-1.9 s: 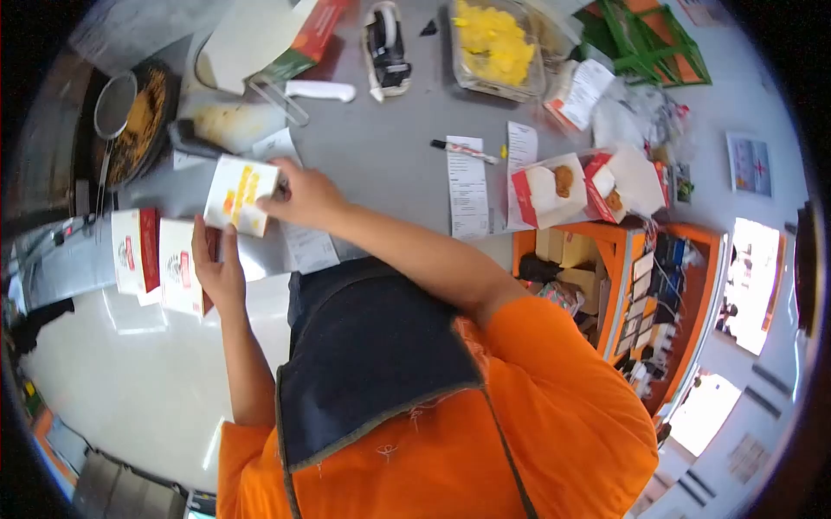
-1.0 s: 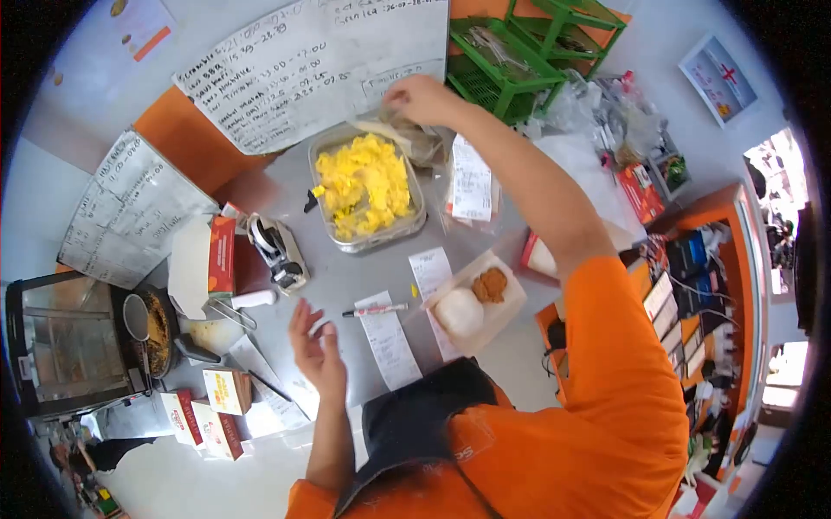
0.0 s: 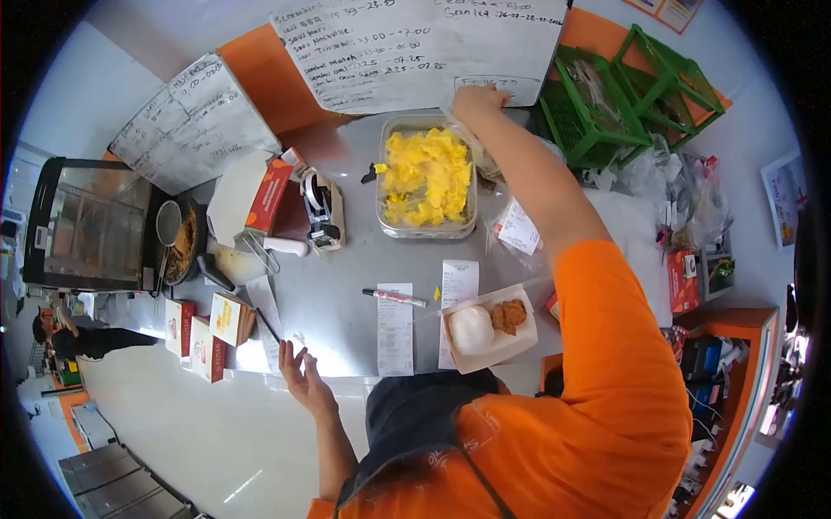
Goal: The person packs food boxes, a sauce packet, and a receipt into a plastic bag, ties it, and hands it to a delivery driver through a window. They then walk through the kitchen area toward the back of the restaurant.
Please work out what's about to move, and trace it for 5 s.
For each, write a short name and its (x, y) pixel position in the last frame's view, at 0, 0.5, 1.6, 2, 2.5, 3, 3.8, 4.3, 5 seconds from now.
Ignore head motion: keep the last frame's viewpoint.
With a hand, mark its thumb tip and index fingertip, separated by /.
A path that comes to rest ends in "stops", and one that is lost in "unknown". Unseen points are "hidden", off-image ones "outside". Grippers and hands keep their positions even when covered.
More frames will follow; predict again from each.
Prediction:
orange-brown sauce packet: hidden (456, 68) (318, 292) stops
left hand: (306, 358)/(290, 344) (301, 354)/(284, 339) (270, 371)/(279, 376) (304, 337)/(315, 336) (642, 342)/(643, 325) (643, 385)/(649, 373) (640, 376)/(648, 358) stops
right hand: (466, 112)/(470, 105) (475, 69)/(476, 64) (338, 333)/(354, 329) (656, 354)/(656, 334) (644, 297)/(656, 286) (644, 279)/(651, 266) (622, 275)/(623, 271) (615, 288)/(614, 274) (627, 270)/(623, 265)

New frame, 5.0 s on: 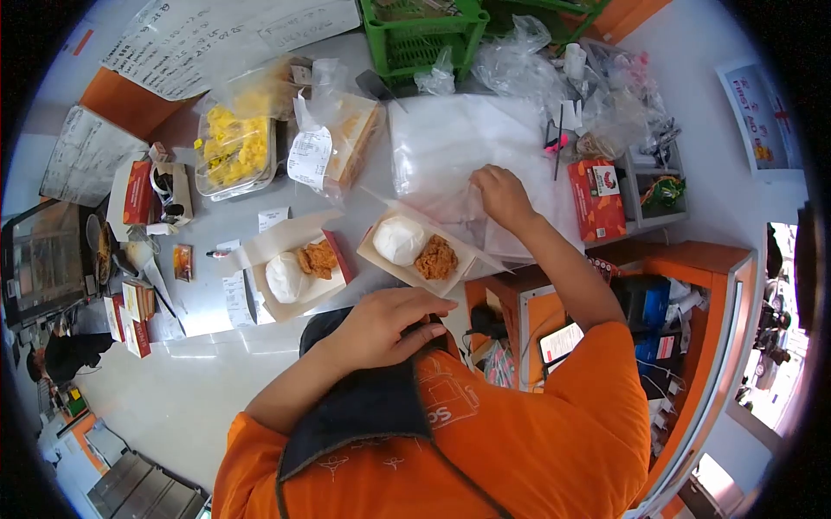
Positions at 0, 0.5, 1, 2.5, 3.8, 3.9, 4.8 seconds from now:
large clear plastic bag: (478, 169) (535, 133) (577, 197) (360, 450) (285, 396) (277, 395) (305, 409)
left hand: (439, 334)/(449, 311) (445, 335)/(456, 312) (377, 348)/(316, 234) (269, 449)/(280, 445) (294, 429)/(298, 421) (289, 428)/(292, 419) (265, 397)/(268, 398)
right hand: (483, 187)/(475, 182) (608, 68)/(598, 72) (644, 186)/(620, 143) (427, 463)/(454, 447) (306, 429)/(310, 421) (301, 429)/(305, 422) (338, 420)/(338, 418)

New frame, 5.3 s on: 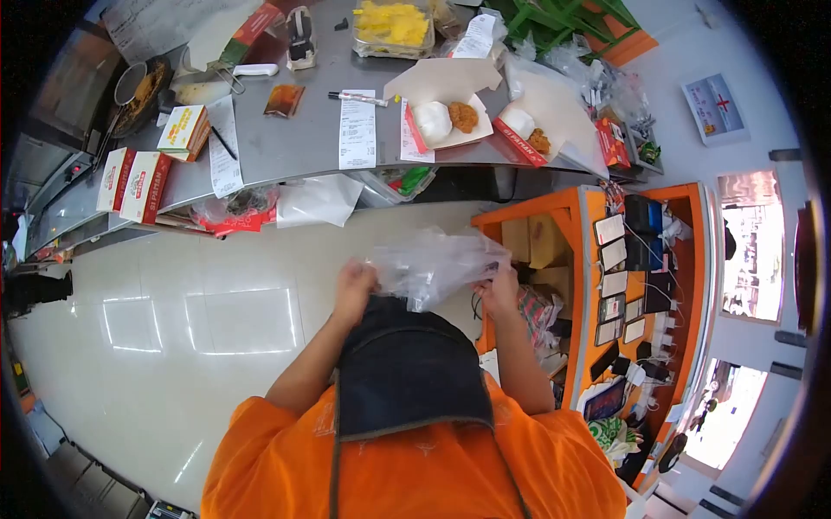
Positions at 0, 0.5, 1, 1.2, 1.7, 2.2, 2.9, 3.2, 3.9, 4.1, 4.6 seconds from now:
large clear plastic bag: (431, 265) (413, 275) (366, 271) (395, 254) (527, 230) (446, 277) (424, 296) (420, 304) (503, 243) (535, 211) (610, 198)
left hand: (365, 258)/(366, 274) (330, 262)/(339, 276) (411, 285)/(406, 276) (353, 280)/(350, 268) (428, 298)/(441, 283) (412, 319)/(428, 304) (347, 311)/(359, 286) (336, 270)/(361, 273) (433, 258)/(428, 239) (485, 212)/(482, 172) (586, 195)/(585, 174)
right hand: (498, 255)/(494, 254) (496, 269)/(491, 269) (410, 285)/(414, 259) (461, 278)/(463, 263) (535, 330)/(548, 313) (517, 310)/(523, 291) (527, 320)/(541, 275) (516, 317)/(521, 283) (553, 278)/(578, 258) (580, 270)/(595, 245) (679, 183)/(677, 180)

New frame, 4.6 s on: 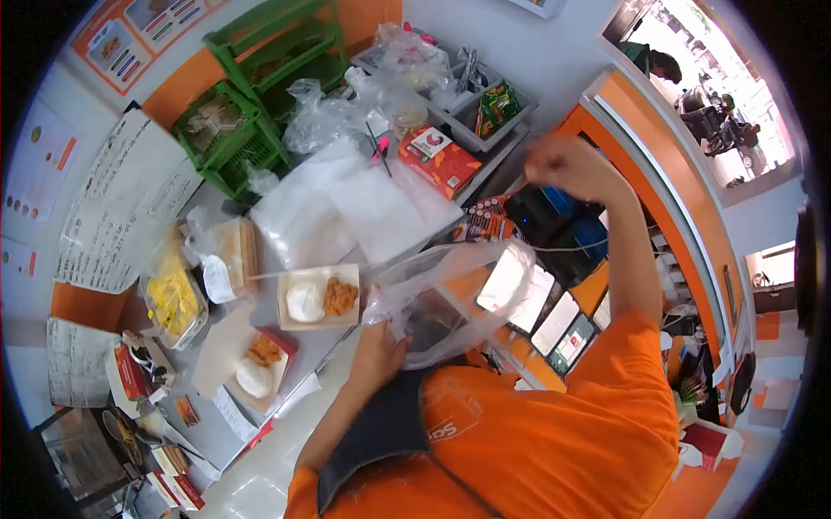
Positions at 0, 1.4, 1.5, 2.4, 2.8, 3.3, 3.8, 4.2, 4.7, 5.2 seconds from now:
large clear plastic bag: (448, 301) (461, 256) (464, 256) (425, 261) (404, 260) (440, 246) (445, 243) (454, 244) stops
clear bag of pale yellow items: (413, 61) (409, 30) (394, 26) (290, 96) (305, 79) (288, 90) stops
small clear plastic bag: hidden hidden hidden (413, 68) (413, 68) (413, 68) (413, 68) (420, 51) (422, 48) (429, 49)
left hand: (408, 341)/(389, 318) (423, 301)/(404, 275) (424, 304)/(402, 269) (416, 306)/(407, 288) (410, 292)/(401, 274) (413, 299)/(402, 286) (422, 293)/(410, 278) (426, 295)/(412, 282) stops
right hand: (534, 181)/(533, 166) outside outside (302, 111)/(299, 101) (299, 99)/(307, 81) (381, 55)/(389, 55) (428, 72)/(433, 66) (425, 32)/(430, 38) (422, 19)/(429, 24) (430, 42)/(430, 39)

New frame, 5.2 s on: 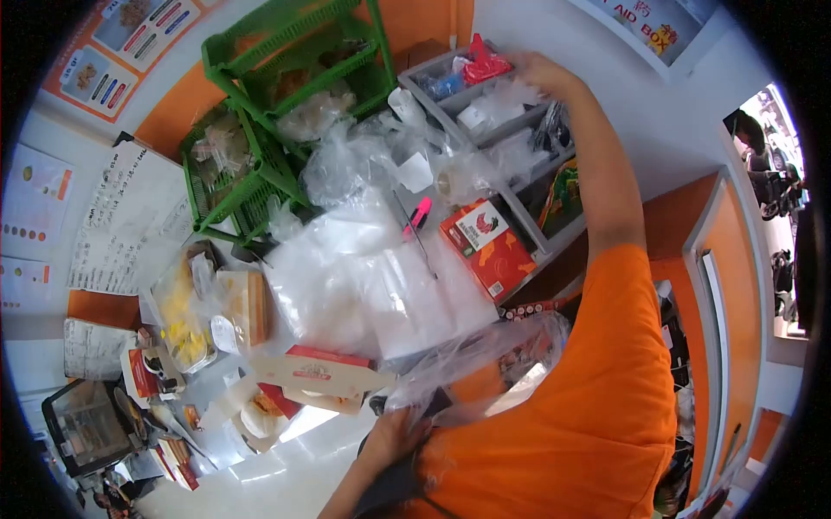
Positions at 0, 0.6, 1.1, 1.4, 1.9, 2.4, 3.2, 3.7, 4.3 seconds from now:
large clear plastic bag: (478, 368) (475, 365) (482, 369) (482, 368) (427, 429) outside (209, 507) (188, 473) (191, 467)
small clear plastic bag: (504, 101) (493, 111) (491, 56) (509, 74) (457, 170) outside hidden hidden hidden
left hand: (427, 426)/(415, 407) (427, 425)/(416, 409) (431, 428)/(418, 409) (430, 427)/(417, 409) (413, 467)/(399, 439) outside (202, 518)/(182, 497) (194, 490)/(175, 474) (190, 484)/(179, 464)
right hand: (506, 78)/(506, 72) (501, 88)/(500, 85) (510, 39)/(511, 37) (509, 48)/(507, 42) (555, 42)/(538, 18) (179, 444)/(145, 367) (200, 501)/(200, 500) (172, 450)/(172, 444) (204, 469)/(193, 454)

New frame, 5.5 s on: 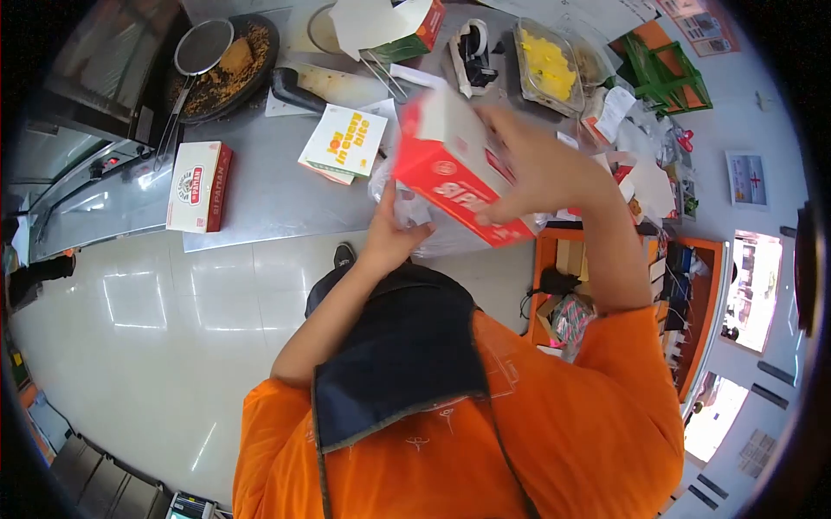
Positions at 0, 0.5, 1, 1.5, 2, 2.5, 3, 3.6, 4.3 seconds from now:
small white box with yellow lettering and green side: (344, 141) (344, 141) (344, 141) (344, 141) (344, 141) (344, 141) (344, 141) (436, 134) (448, 193)
small white box with yellow lettering: (334, 173) (334, 173) (334, 173) (334, 173) (334, 173) (334, 173) (334, 173) (334, 173) (337, 146)
red and white meal box: (461, 169) (486, 178) (480, 178) (496, 189) stops
red and white meal box: (199, 187) (199, 187) (199, 187) (199, 187) (181, 203) (456, 187) (436, 192) stops
large clear plastic bag: (422, 214) (463, 189) (452, 188) (457, 182) (430, 210) (447, 185) (454, 204) (439, 201) (442, 194)
left hand: (431, 228)/(395, 175) (441, 252)/(396, 187) (433, 239)/(380, 179) (427, 249)/(415, 204) (415, 260)/(402, 207) (418, 255)/(387, 179) (427, 287)/(421, 207) (419, 256)/(383, 182) (354, 176)/(332, 129)
right hand: (491, 213)/(481, 113) (466, 183)/(505, 165) (466, 195)/(513, 148) (237, 186)/(209, 177) (214, 206)/(161, 172) (444, 191)/(477, 156) (448, 172)/(475, 156) (419, 164)/(458, 87) (520, 183)/(539, 172)

